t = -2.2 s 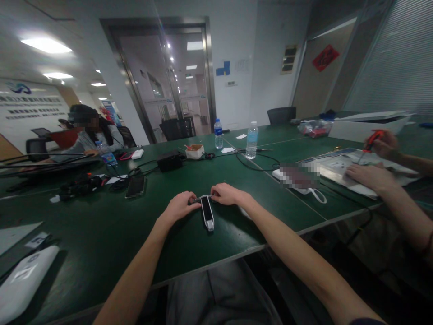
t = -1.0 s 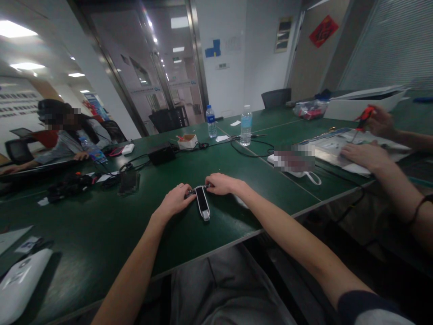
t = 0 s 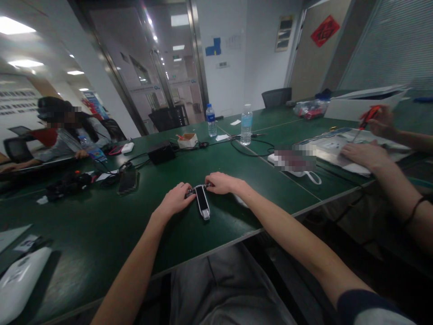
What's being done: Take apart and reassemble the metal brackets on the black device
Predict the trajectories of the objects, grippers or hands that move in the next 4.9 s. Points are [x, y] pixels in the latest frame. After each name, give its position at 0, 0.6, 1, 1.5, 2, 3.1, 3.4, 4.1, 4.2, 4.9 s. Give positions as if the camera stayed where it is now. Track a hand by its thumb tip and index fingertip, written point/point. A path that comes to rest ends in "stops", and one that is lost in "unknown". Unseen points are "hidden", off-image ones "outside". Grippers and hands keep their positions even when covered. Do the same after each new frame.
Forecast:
black and white oblong device: [202, 202] [202, 201] [202, 201] [202, 201] [202, 202] [201, 203] [202, 204] [204, 205] [210, 199] [224, 158]
right hand: [208, 189]/[208, 186] [208, 189]/[207, 186] [209, 190]/[209, 186] [210, 188]/[208, 186] [208, 185]/[208, 186] [206, 186]/[206, 185] [202, 187]/[201, 184] [197, 196]/[192, 187] [201, 192]/[196, 183] [225, 156]/[221, 155]

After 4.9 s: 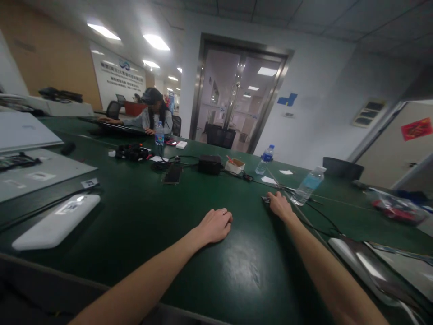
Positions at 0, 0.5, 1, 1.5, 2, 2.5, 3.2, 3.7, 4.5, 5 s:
right hand: [272, 201]/[266, 196] [267, 196]/[265, 196] [267, 195]/[265, 192] [266, 198]/[264, 195] [268, 198]/[264, 195] [268, 198]/[263, 196] [269, 199]/[263, 194] [270, 196]/[278, 198] [264, 195]/[276, 195] [265, 196]/[278, 194]

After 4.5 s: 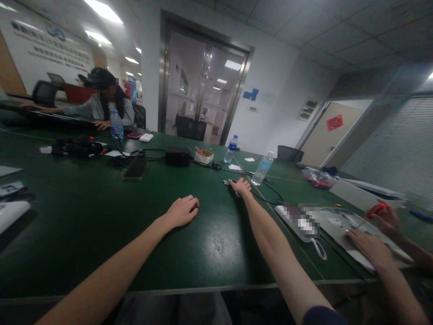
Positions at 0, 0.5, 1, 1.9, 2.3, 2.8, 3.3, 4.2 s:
black and white oblong device: [235, 189] [235, 189] [236, 186] [235, 186] [239, 183] [242, 186] [233, 197] [206, 230]
left hand: [197, 209]/[198, 209] [197, 209]/[198, 209] [196, 210]/[198, 209] [196, 210]/[198, 209] [196, 210]/[198, 210] [196, 210]/[197, 210] [199, 206]/[200, 197] [207, 206]/[207, 209]
right hand: [230, 182]/[240, 181] [230, 182]/[241, 179] [231, 185]/[240, 183] [235, 187]/[238, 188] [240, 187]/[241, 182] [243, 182]/[241, 184] unknown

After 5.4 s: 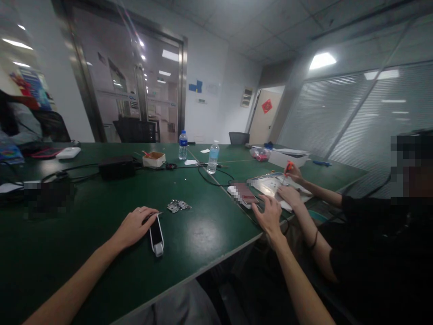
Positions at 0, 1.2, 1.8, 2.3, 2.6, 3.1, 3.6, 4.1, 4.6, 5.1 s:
left hand: [156, 215]/[159, 213] [156, 214]/[159, 214] [156, 215]/[159, 214] [153, 213]/[155, 212] [153, 213]/[156, 213] [153, 214]/[156, 214] [154, 214]/[156, 214] [151, 212]/[154, 212] [147, 209]/[150, 209] [143, 212]/[146, 213]
right hand: [255, 203]/[259, 196] [249, 197]/[252, 191] [233, 199]/[232, 194] [171, 199]/[173, 197] [180, 195]/[182, 192] [224, 186]/[234, 185] [214, 189]/[224, 184] [200, 194]/[207, 186] [193, 190]/[198, 180] [233, 174]/[234, 174]

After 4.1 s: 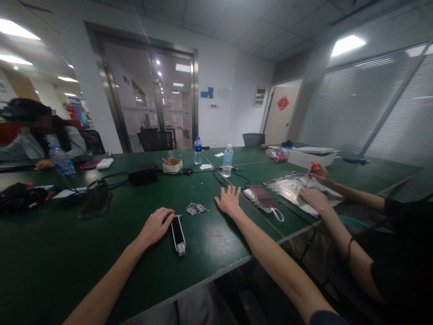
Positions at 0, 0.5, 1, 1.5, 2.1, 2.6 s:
right hand: [216, 197]/[223, 189] [210, 193]/[214, 184] [249, 177]/[250, 176] [261, 184]/[259, 183] [260, 185]/[258, 184] [267, 192]/[260, 183]

